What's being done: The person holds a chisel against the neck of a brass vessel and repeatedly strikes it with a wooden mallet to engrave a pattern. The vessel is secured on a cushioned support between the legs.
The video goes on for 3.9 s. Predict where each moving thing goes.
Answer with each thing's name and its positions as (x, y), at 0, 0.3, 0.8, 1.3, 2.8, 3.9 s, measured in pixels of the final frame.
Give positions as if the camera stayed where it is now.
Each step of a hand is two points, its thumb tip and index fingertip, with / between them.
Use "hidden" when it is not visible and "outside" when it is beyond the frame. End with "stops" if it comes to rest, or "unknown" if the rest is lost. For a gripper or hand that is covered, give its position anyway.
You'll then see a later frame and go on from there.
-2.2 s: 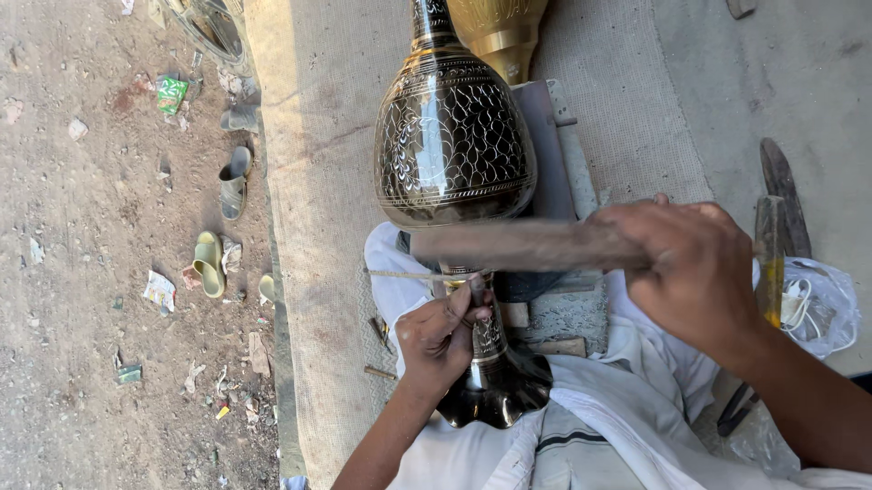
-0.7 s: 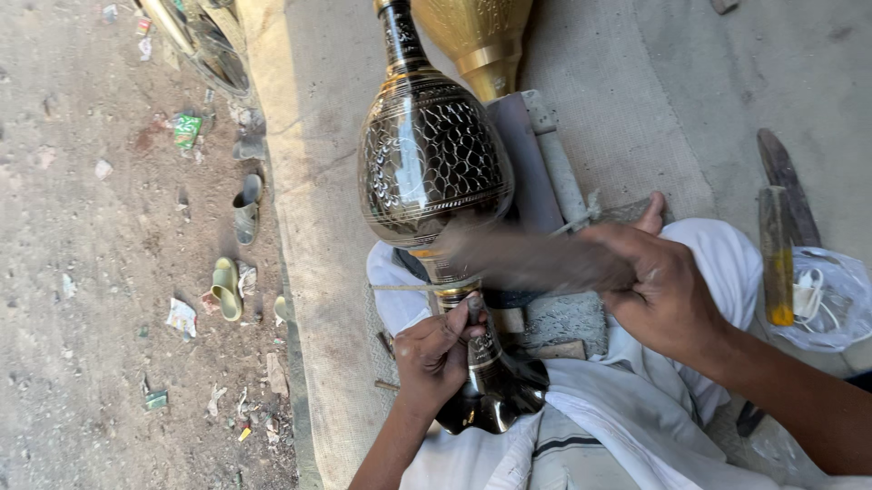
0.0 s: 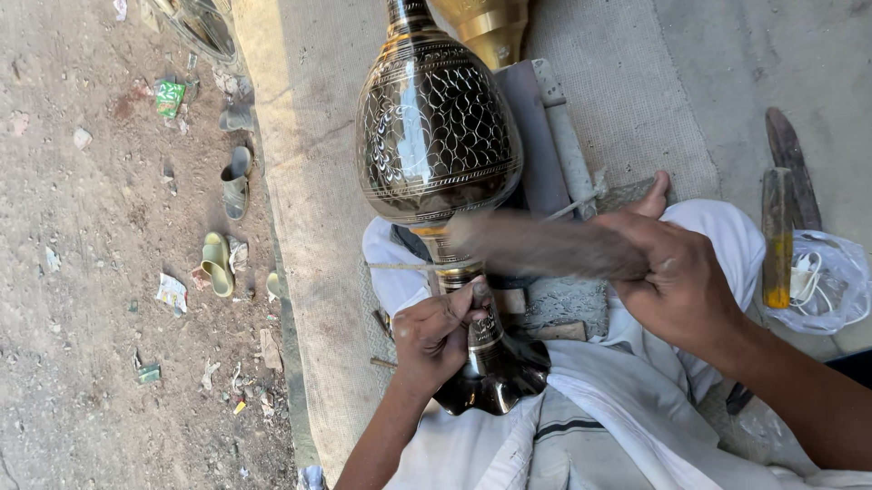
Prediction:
wooden mallet stick: (572, 250) (564, 271) (564, 273) (563, 272) (574, 226) (597, 210)
left hand: (478, 314)/(478, 286) (479, 312)/(481, 293) (481, 316)/(486, 294) (481, 313)/(484, 289) (481, 307)/(481, 273) (476, 301)/(485, 267)
right hand: (612, 278)/(594, 211) (627, 282)/(594, 235) (631, 285)/(597, 245) (627, 284)/(594, 245) (599, 263)/(600, 217) (587, 280)/(607, 236)

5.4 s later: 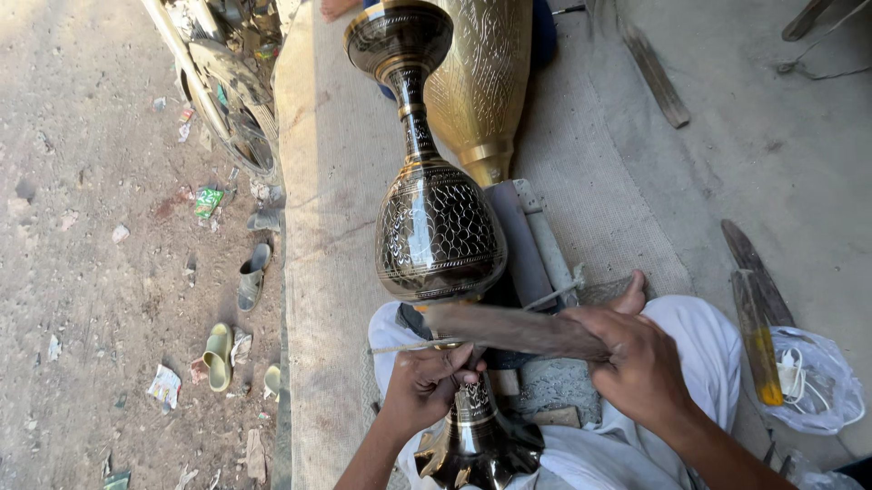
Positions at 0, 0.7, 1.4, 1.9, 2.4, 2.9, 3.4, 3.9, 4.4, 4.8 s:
wooden mallet stick: (538, 333) (544, 336) (558, 338) (558, 326) (585, 305) (635, 324) (597, 364) (609, 364) (649, 344) (634, 350)
small metal chisel: (476, 357) (477, 355) (485, 357) (490, 353) (508, 353) (516, 354) (505, 359) (513, 354) stops
left hand: (464, 366)/(482, 345) (468, 361)/(487, 347) (466, 379)/(487, 346) (475, 373)/(492, 333) (465, 383)/(502, 346) (477, 387)/(507, 350) (474, 380)/(508, 347) stops
right hand: (602, 360)/(574, 311) (606, 363)/(578, 317) (595, 364)/(587, 326) (601, 341)/(585, 314) (601, 336)/(602, 297) (606, 365)/(610, 335) (635, 389)/(623, 355) (632, 391)/(627, 352) (619, 380)/(626, 351) (616, 377)/(621, 354)

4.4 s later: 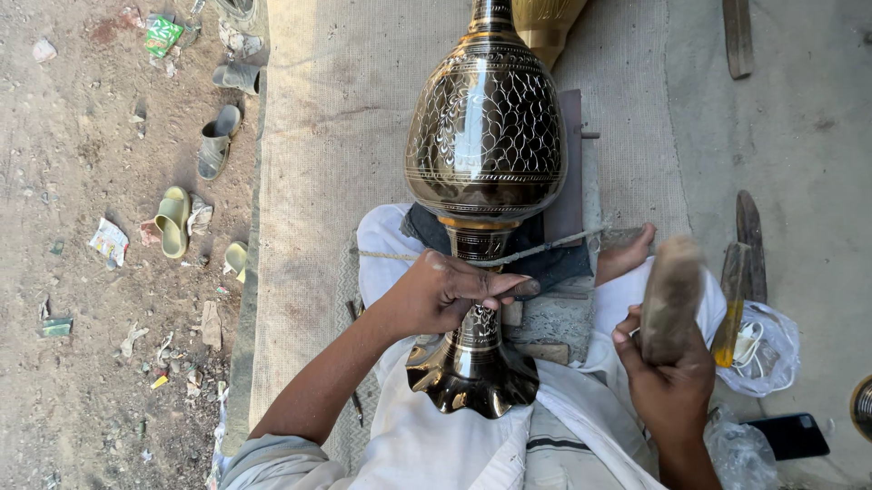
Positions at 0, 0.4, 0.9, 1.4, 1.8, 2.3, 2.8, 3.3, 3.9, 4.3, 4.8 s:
wooden mallet stick: (669, 306) (648, 308) (634, 291) (656, 275) (583, 256) (585, 279) (599, 267) (582, 300) (586, 299) (607, 223) (600, 238)
small metal chisel: (523, 289) (522, 286) (531, 281) (451, 282) (492, 302) (485, 305) (479, 308) (483, 308) (487, 307) (491, 307) (483, 297)
left hand: (466, 304)/(521, 280) (470, 306)/(518, 279) (470, 302)/(526, 280) (466, 308)/(460, 271) (469, 319)/(496, 285) (459, 321)/(486, 314) (460, 325)/(483, 300) (460, 328)/(478, 322) (464, 333)/(484, 326) (479, 325)/(494, 293) (480, 310)/(490, 283)
right hand: (624, 334)/(642, 308) (620, 330)/(634, 309) (621, 323)/(640, 297) (604, 332)/(620, 310) (641, 273)/(622, 241) (648, 273)/(603, 247) (621, 283)/(611, 256) (642, 283)/(605, 266) (646, 298)/(620, 278) (618, 274)/(604, 249) (663, 242)/(626, 217)

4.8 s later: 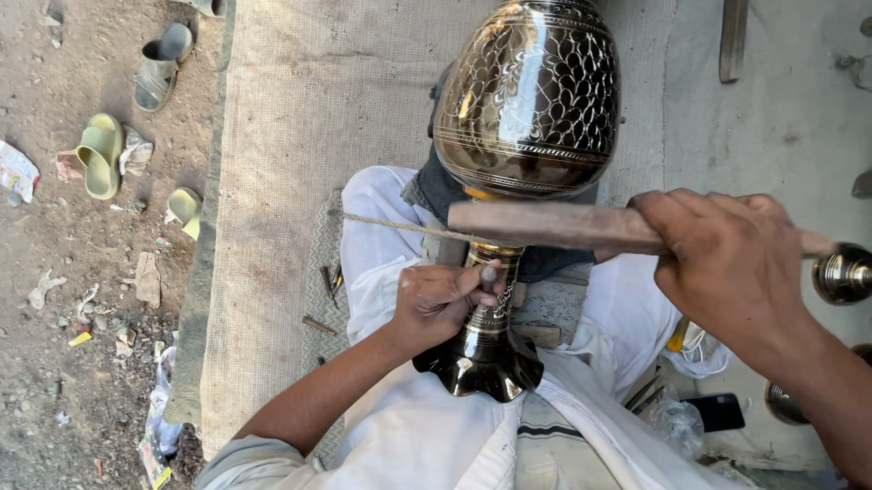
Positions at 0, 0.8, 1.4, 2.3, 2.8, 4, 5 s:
wooden mallet stick: (613, 229) (593, 250) (603, 266) (606, 273) (600, 261) (620, 247) (571, 279)
small metal chisel: (486, 278) hidden hidden hidden hidden (457, 255) (398, 225)
left hand: (478, 289)/(498, 264) (466, 297)/(493, 292) (468, 298)/(494, 297) (478, 301)/(494, 292) (468, 299)/(494, 296) (466, 283)/(480, 277) (417, 257)/(405, 210)
right hand: (676, 239)/(644, 210) (660, 255)/(617, 217) (681, 264)/(634, 235) (687, 266)/(640, 246) (668, 265)/(629, 236) (653, 280)/(664, 254) (539, 338)/(538, 311)

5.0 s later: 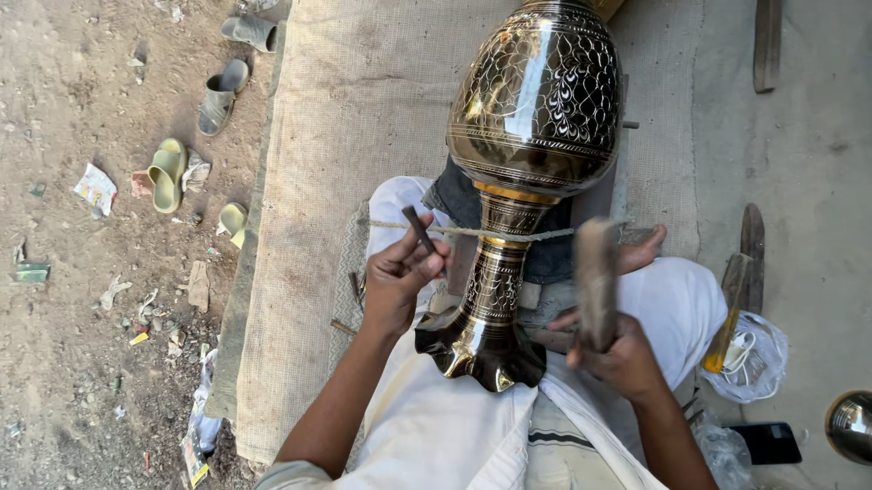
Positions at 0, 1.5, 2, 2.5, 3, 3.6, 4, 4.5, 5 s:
wooden mallet stick: (595, 289) (596, 233) (615, 251) (593, 252) (599, 236) (631, 238) (588, 262) (605, 262) (600, 257)
small metal chisel: (421, 231) (492, 266) (495, 265) (498, 265) (502, 265) (500, 275) hidden hidden hidden
left hand: (439, 261)/(428, 218) (484, 280)/(501, 254) (483, 279)/(504, 262) (481, 282)/(505, 261) (486, 283)/(508, 253) (485, 286)/(508, 262) (465, 294)/(489, 290) (476, 289)/(494, 275) (478, 294)/(498, 275)
right hand: (562, 347)/(562, 321) (650, 250)/(627, 220) (662, 262)/(635, 217) (645, 265)/(628, 225) (655, 262)/(626, 225) (652, 256)/(626, 205) (629, 262)/(608, 231) (632, 263)/(614, 236) (633, 274)/(627, 235)

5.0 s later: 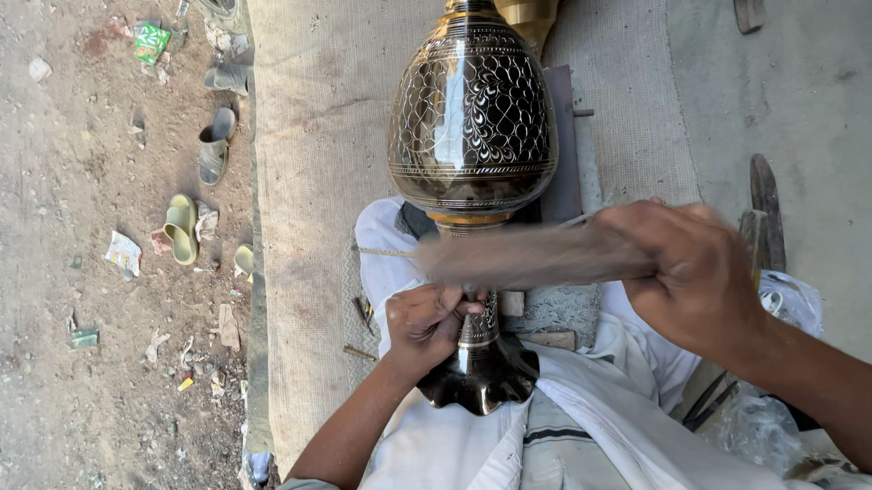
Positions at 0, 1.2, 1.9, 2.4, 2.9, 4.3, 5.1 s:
wooden mallet stick: (572, 253) (596, 243) (557, 274) (570, 279) (589, 252) (724, 205) (578, 301)
small metal chisel: hidden (469, 287) hidden hidden (487, 311) (508, 307) (502, 307)
left hand: (463, 306)/(476, 286) (470, 305)/(478, 271) (464, 322)/(483, 301) (468, 322)/(484, 309) (474, 327)/(489, 306) (469, 335)/(500, 298) (473, 330)/(503, 319)
right hand: (611, 264)/(595, 227) (655, 271)/(628, 223) (608, 284)/(586, 243) (607, 291)/(580, 265) (592, 286)/(586, 263) (589, 261)/(595, 236) (645, 313)/(619, 281)

